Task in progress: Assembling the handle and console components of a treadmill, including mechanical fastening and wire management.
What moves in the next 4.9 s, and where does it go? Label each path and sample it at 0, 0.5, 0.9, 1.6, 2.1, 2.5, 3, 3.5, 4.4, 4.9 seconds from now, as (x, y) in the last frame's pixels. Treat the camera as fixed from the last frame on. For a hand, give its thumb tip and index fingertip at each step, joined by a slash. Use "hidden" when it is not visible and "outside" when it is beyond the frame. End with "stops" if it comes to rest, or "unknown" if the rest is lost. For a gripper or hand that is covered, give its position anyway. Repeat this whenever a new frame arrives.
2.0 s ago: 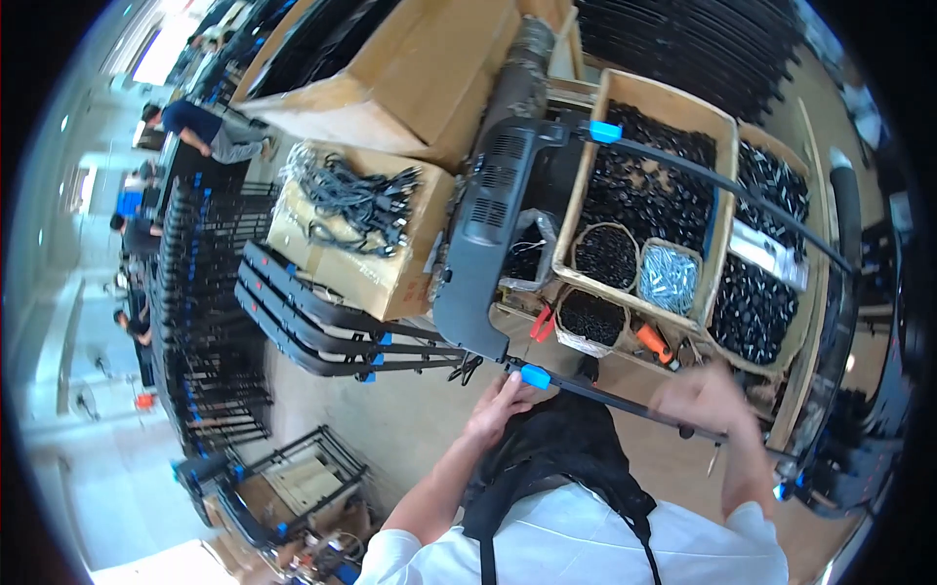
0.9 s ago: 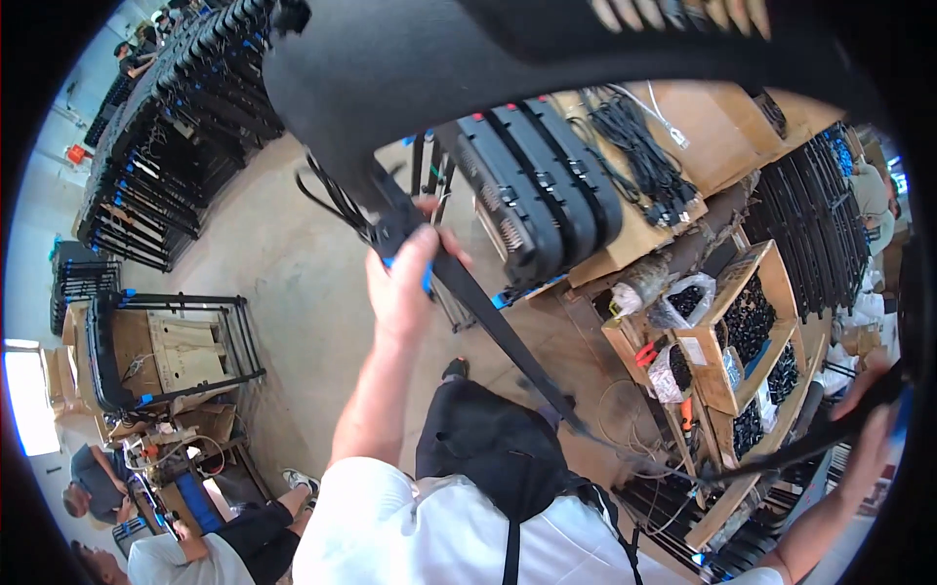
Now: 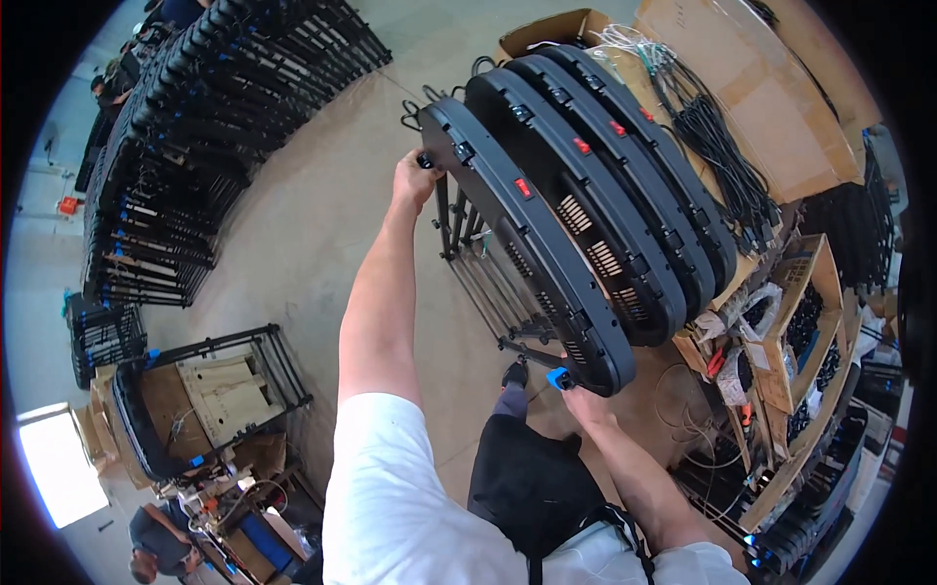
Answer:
black treadmill handle frame with console housing and cord: (530, 246) (698, 230) stops
black U-shaped treadmill handle frame with blue clips: hidden (793, 559) (787, 575) outside (772, 532) (853, 387) (820, 314) (787, 278) (786, 304) (786, 304)
black pneumatic drill with air hose: (755, 472) (755, 472) (755, 472) (755, 472) (755, 472) (755, 472) (755, 472) (749, 455) (769, 543) (794, 539)
left hand: (447, 167)/(439, 151) (486, 351)/(487, 357) (599, 376)/(591, 363) (736, 581)/(728, 579) (765, 554)/(761, 546) (768, 321)/(757, 316) (732, 275)/(723, 261) (718, 244)/(703, 224) (804, 514)/(800, 516) (800, 539)/(795, 541)
right hand: (564, 372)/(566, 363) (660, 471)/(656, 475) (773, 547)/(761, 553) outside/(709, 578) (657, 543)/(659, 529) (734, 574)/(732, 572) (772, 504)/(770, 503) (753, 462)/(753, 465) (763, 549)/(755, 553) (787, 541)/(776, 548)

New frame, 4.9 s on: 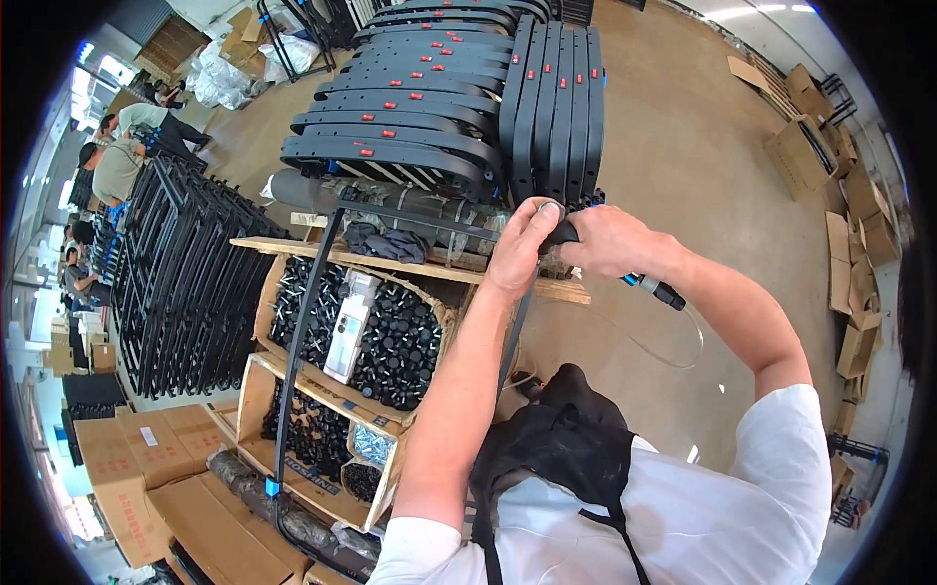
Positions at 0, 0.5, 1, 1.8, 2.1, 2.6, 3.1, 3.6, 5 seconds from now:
black pneumatic drill with air hose: (559, 231) (560, 235) (565, 233) (301, 175) (308, 177) (311, 182) (309, 180) (268, 280) (250, 362)
left hand: (552, 208)/(561, 208) (551, 217)/(563, 216) (567, 210)/(573, 211) (281, 159)/(296, 160) (287, 162)/(301, 161) (290, 170)/(304, 168) (288, 166)/(302, 164) (242, 275)/(252, 268) (222, 365)/(232, 353)
right hand: (571, 252)/(596, 257) (566, 257)/(587, 253) (581, 264)/(592, 266) (313, 189)/(327, 187) (319, 190)/(335, 187) (321, 197)/(341, 190) (321, 197)/(330, 195) (276, 301)/(291, 284) (263, 380)/(276, 365)

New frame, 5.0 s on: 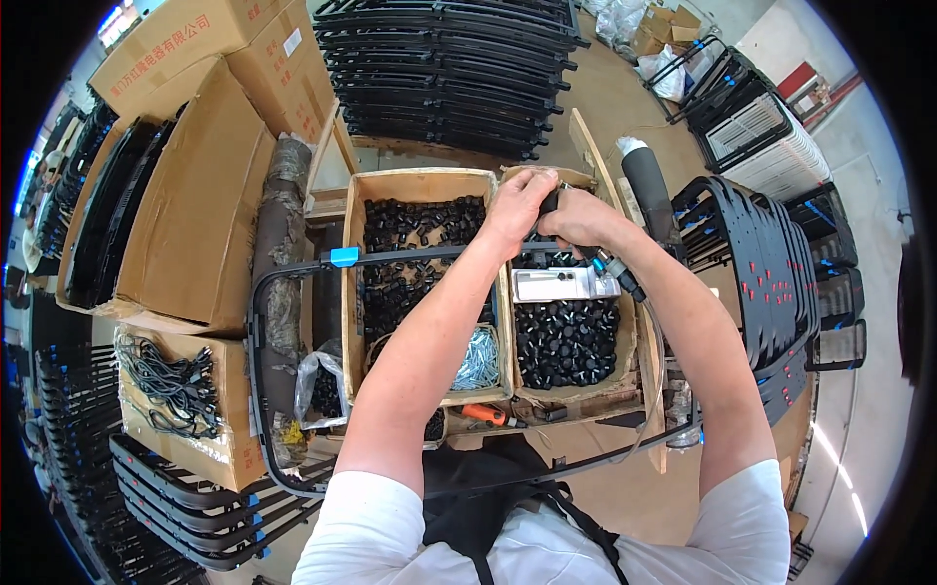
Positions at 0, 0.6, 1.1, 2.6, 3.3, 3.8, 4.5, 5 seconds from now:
black pneumatic drill with air hose: (549, 203) (547, 201) (611, 347) (580, 496) (451, 423) (363, 347) (365, 338) (363, 334)
left hand: (551, 173)/(559, 180) (551, 168)/(559, 180) (632, 323)/(631, 320) (591, 489)/(594, 483) (437, 389)/(442, 383) (352, 321)/(349, 326) (353, 311)/(348, 317) (354, 301)/(342, 310)
right hand: (543, 230)/(565, 245) (552, 233)/(556, 236) (607, 365)/(628, 363) (567, 511)/(572, 495) (462, 457)/(469, 408) (374, 373)/(364, 332) (372, 365)/(369, 318) (370, 358)/(368, 316)

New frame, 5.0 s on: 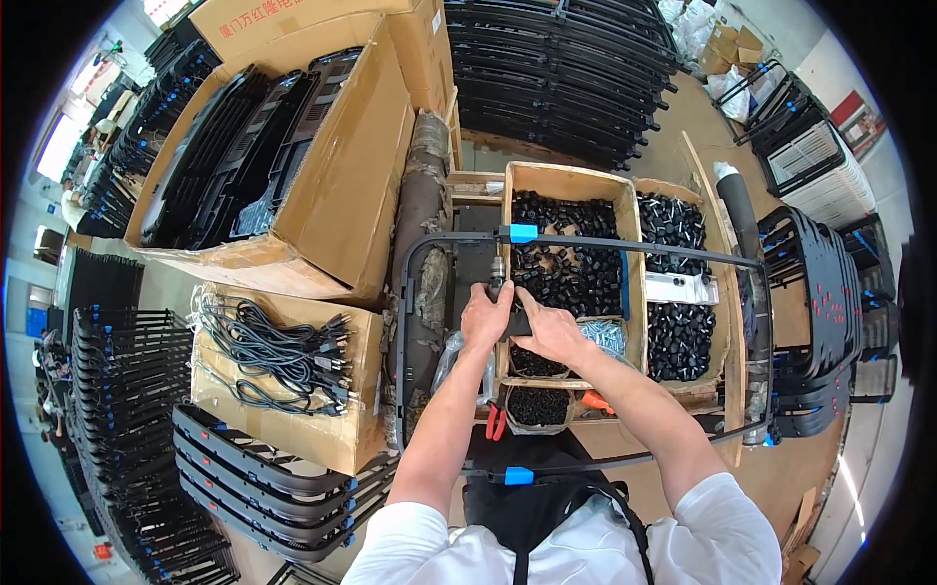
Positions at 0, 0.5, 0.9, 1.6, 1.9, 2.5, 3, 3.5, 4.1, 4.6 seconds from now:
black pneumatic drill with air hose: (514, 316) (508, 322) (507, 330) (527, 327) (529, 323) (527, 318) (529, 325) (537, 420) (503, 521) (502, 512)
left hand: (511, 283)/(486, 291) (514, 293)/(483, 299) (514, 302)/(485, 306) (533, 297)/(503, 302) (533, 294)/(502, 297) (535, 289)/(502, 292) (537, 295)/(504, 297) (541, 390)/(521, 384) (496, 502)/(495, 503) (498, 491)/(489, 493)
right hand: (520, 340)/(523, 299) (518, 345)/(519, 318) (521, 355)/(522, 324) (537, 350)/(543, 315) (537, 344)/(544, 305) (539, 340)/(538, 312) (541, 348)/(538, 316) (551, 447)/(552, 409) (512, 537)/(510, 509) (505, 530)/(512, 499)

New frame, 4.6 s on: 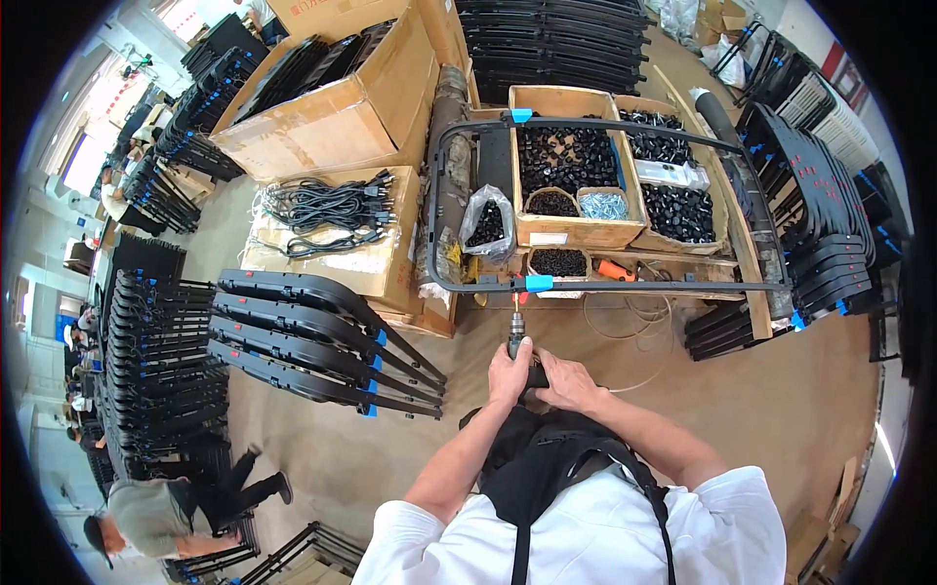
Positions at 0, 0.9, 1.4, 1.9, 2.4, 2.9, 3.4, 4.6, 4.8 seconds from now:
black pneumatic drill with air hose: (531, 370) (529, 368) (532, 378) (545, 374) (549, 369) (548, 362) (548, 370) (713, 283) (716, 284)
left hand: (526, 340)/(518, 354) (526, 335)/(519, 347) (528, 348)/(523, 359) (541, 342)/(536, 356) (544, 336)/(534, 349) (544, 331)/(534, 342) (546, 341)/(540, 351) (643, 257)/(645, 246) (638, 254)/(641, 245)
right hand: (537, 392)/(540, 352) (537, 389)/(534, 356) (538, 400)/(539, 370) (550, 396)/(558, 360) (554, 390)/(564, 347) (557, 381)/(554, 348) (557, 390)/(554, 360) (706, 312)/(711, 294) (713, 336)/(712, 332)

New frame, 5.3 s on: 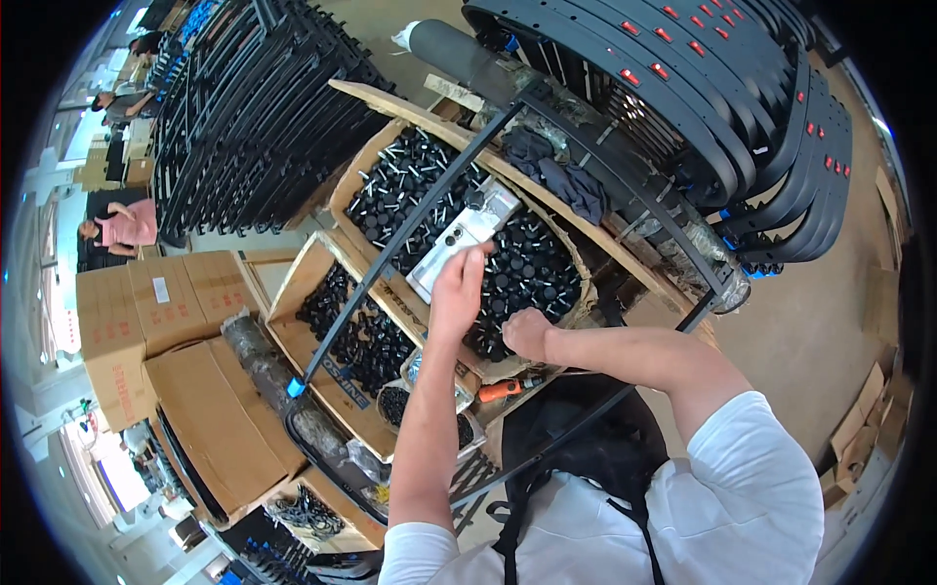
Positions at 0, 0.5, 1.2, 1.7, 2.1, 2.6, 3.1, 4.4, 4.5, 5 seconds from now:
black knob bolt: (488, 252) (492, 99) (505, 99) (506, 101) (506, 100) (507, 103) (508, 100) (499, 109) (499, 110) hidden
black knob bolt: (508, 332) (582, 342) (711, 306) (717, 308) (718, 304) (721, 309) (719, 305) (721, 305) (714, 300) (724, 304)
left hand: (479, 252)/(482, 246) (500, 90)/(490, 89) (501, 100)/(509, 90) (503, 96)/(506, 80) (506, 98)/(511, 88) (509, 99)/(509, 88) (514, 100)/(513, 87) (491, 101)/(458, 81) (463, 103)/(437, 96) (507, 105)/(495, 104)
right hand: (519, 338)/(518, 331) (584, 354)/(587, 334) (707, 320)/(709, 300) (718, 320)/(717, 300) (712, 307)/(722, 296) (712, 310)/(734, 307) (730, 338)/(740, 327) (713, 296)/(732, 318) (712, 295)/(731, 317) (722, 302)/(740, 311)

